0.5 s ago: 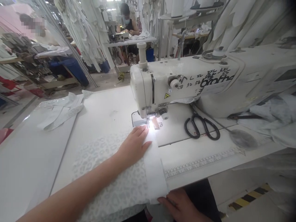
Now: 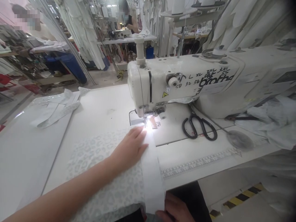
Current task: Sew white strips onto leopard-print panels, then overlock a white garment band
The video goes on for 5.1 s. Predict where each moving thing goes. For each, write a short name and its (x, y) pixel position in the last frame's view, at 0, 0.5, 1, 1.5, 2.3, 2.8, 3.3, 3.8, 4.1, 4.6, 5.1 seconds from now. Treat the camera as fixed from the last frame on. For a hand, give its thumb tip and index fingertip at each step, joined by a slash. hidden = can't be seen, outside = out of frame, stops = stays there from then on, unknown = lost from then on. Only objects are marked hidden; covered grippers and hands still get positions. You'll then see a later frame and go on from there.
leopard-print fabric panel: (109, 185) (107, 177) (107, 163) (106, 166) (105, 163) (106, 169) (104, 147) (101, 162) (109, 158) stops
white fabric strip: (152, 170) (150, 166) (151, 165) (151, 169) (148, 159) (147, 157) (146, 148) (147, 160) (150, 163) stops
left hand: (147, 146)/(149, 134) (145, 141)/(147, 129) (142, 157)/(141, 139) (139, 154)/(140, 136) (144, 161)/(146, 143) (139, 130)/(141, 120) (120, 189)/(122, 164) outside/(157, 221) outside outside outside
right hand: (159, 210)/(153, 212) (160, 209)/(155, 214) (168, 218)/outside outside (162, 193)/(159, 203) (153, 146)/(149, 151) (169, 211)/(163, 199) outside outside outside outside

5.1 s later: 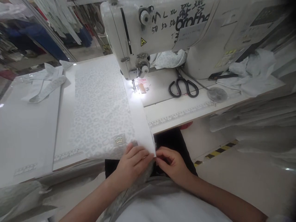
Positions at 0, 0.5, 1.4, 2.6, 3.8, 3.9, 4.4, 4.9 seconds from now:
leopard-print fabric panel: (101, 111) (100, 112) (97, 111) (97, 93) (96, 83) (96, 82) (97, 82) (90, 85)
white fabric strip: (138, 114) (138, 114) (138, 116) (129, 90) (120, 75) (119, 74) (120, 74) (117, 78)
left hand: (148, 159)/(154, 156) (150, 160)/(155, 158) (134, 130)/(138, 118) (128, 96)/(130, 88) (128, 95)/(134, 93) (128, 93)/(133, 92) (127, 94)/(131, 90) (114, 97)/(115, 101)
right hand: (157, 159)/(153, 161) (158, 156)/(152, 155) (155, 152)/(153, 156) (135, 98)/(138, 103) (139, 98)/(136, 96) (140, 98)/(136, 95) (142, 94)/(140, 92) (137, 100)/(133, 100)

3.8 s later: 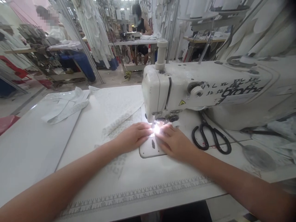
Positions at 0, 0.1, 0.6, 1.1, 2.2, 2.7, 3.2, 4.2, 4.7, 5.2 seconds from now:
leopard-print fabric panel: (118, 117) (118, 116) (118, 116) (109, 119) (56, 137) (82, 128) (82, 127) (66, 133) (63, 134) (41, 156)
white fabric strip: (142, 111) (142, 110) (143, 110) (139, 115) (77, 158) (90, 145) (90, 145) (72, 157) (122, 133) (45, 181)
black scissors: (209, 134) (209, 134) (209, 134) (209, 134) (209, 134) (209, 134) (209, 134) (200, 132) (191, 146) (179, 164)
left hand: (149, 137)/(156, 135) (149, 135)/(155, 132) (148, 135)/(152, 130) (134, 138)/(134, 141) (139, 125)/(138, 116) (149, 139)/(154, 136) (149, 140)/(155, 134) (147, 131)/(152, 129) (149, 123)/(154, 120) (133, 144)/(131, 137)
right hand: (161, 143)/(156, 137) (161, 143)/(157, 137) (164, 138)/(162, 134) (160, 148)/(154, 146) (157, 162)/(152, 141) (159, 154)/(155, 137) (159, 153)/(155, 135) (195, 137)/(199, 138) unknown

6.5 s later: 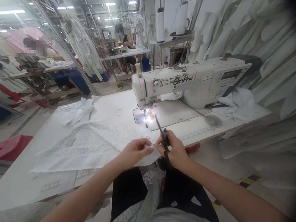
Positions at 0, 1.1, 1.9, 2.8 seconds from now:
leopard-print fabric panel: (95, 143) (87, 144) (72, 165) (78, 188)
white fabric strip: (90, 162) (83, 164) (79, 179) (81, 216)
black scissors: (164, 141) (181, 122) (188, 117) (188, 117)
left hand: (153, 147)/(152, 150) (137, 147)/(140, 141) (144, 165)/(145, 159) (131, 184)/(130, 179)
right hand: (157, 146)/(161, 143) (181, 128)/(184, 124) (144, 161)/(147, 158) (134, 181)/(136, 186)

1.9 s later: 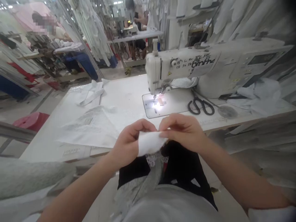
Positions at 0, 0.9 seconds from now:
leopard-print fabric panel: (92, 128) (95, 153)
white fabric strip: (99, 141) (98, 174)
left hand: (156, 139)/(156, 134) (140, 156)/(139, 153)
right hand: (157, 134)/(160, 133) (143, 154)/(144, 158)

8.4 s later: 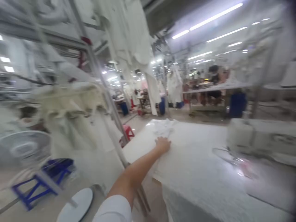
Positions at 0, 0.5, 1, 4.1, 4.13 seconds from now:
white fabric strip: (65, 69) (64, 75) (188, 135) outside outside
left hand: (169, 141)/(167, 137) (64, 92)/(57, 82) (171, 132)/(177, 135) outside outside

